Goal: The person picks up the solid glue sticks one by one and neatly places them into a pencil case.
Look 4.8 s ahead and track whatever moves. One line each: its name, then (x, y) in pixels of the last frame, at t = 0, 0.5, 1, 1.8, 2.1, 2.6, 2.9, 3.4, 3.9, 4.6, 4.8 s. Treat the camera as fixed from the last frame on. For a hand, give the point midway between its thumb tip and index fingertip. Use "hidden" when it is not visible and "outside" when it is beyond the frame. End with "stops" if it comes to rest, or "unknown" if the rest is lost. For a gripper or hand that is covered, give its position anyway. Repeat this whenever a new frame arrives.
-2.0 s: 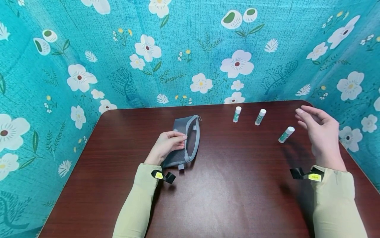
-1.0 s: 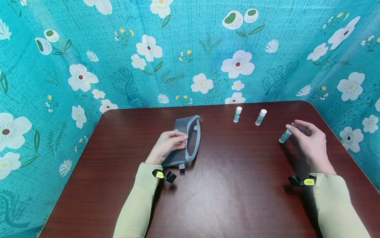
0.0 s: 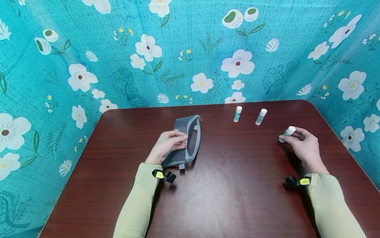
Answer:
white and green glue stick: (287, 134) (288, 134) (288, 134) (288, 132) (288, 131) (287, 130) (287, 130) (285, 129) (281, 126) (275, 126) (273, 126)
right hand: (290, 132) (289, 134) (289, 135) (290, 134) (289, 133) (288, 132) (288, 131) (287, 130) (284, 128) (278, 127) (276, 128)

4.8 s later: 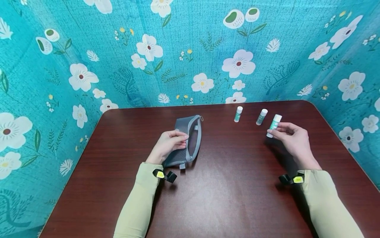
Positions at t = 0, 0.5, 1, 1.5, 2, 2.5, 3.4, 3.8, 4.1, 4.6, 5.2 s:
white and green glue stick: (274, 126) (266, 126) (256, 127) (248, 128) (243, 126) (238, 125) (226, 125) (221, 126) (215, 127) (209, 130) (202, 135)
right hand: (277, 128) (270, 128) (259, 128) (252, 129) (246, 127) (241, 127) (230, 126) (225, 127) (219, 128) (212, 131) (205, 136)

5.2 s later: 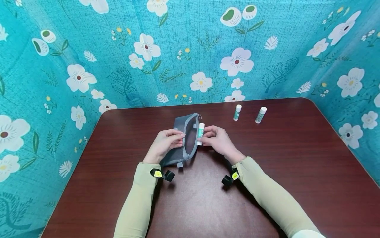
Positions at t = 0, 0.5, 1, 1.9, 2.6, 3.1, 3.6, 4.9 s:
white and green glue stick: (201, 134) (198, 136) (184, 133) stops
right hand: (204, 135) (201, 137) (199, 136) (201, 132) (206, 130) (211, 127) (217, 125) (239, 121)

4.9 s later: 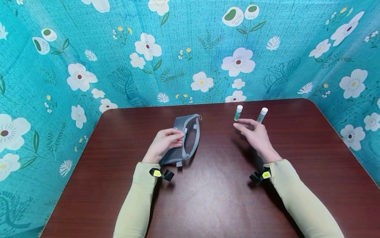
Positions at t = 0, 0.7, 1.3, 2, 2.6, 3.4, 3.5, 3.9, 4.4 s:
right hand: (240, 122) (253, 122) (263, 121) (272, 119) (270, 114) (265, 115) stops

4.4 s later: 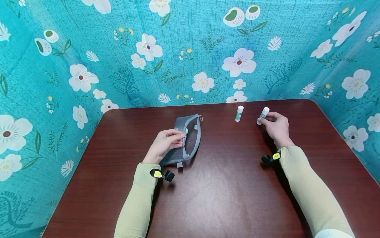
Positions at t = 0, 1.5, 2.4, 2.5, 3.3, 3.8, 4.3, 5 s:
white and green glue stick: (263, 116) (260, 114) (257, 112) (256, 112) (250, 110) (246, 110) (240, 109) (231, 111)
right hand: (266, 116) (262, 113) (260, 111) (259, 111) (254, 110) (249, 109) (243, 108) (234, 110)

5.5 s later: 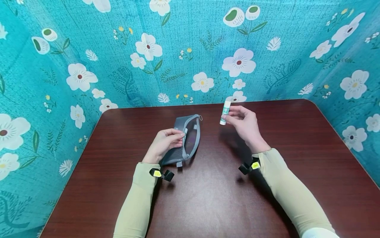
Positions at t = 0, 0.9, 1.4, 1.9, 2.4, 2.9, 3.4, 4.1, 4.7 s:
white and green glue stick: (225, 112) (214, 118) (209, 124) (204, 128) (200, 134) (189, 138) stops
right hand: (229, 112) (219, 118) (213, 122) (208, 127) (204, 132) (203, 134) (202, 131) (209, 126) (216, 120)

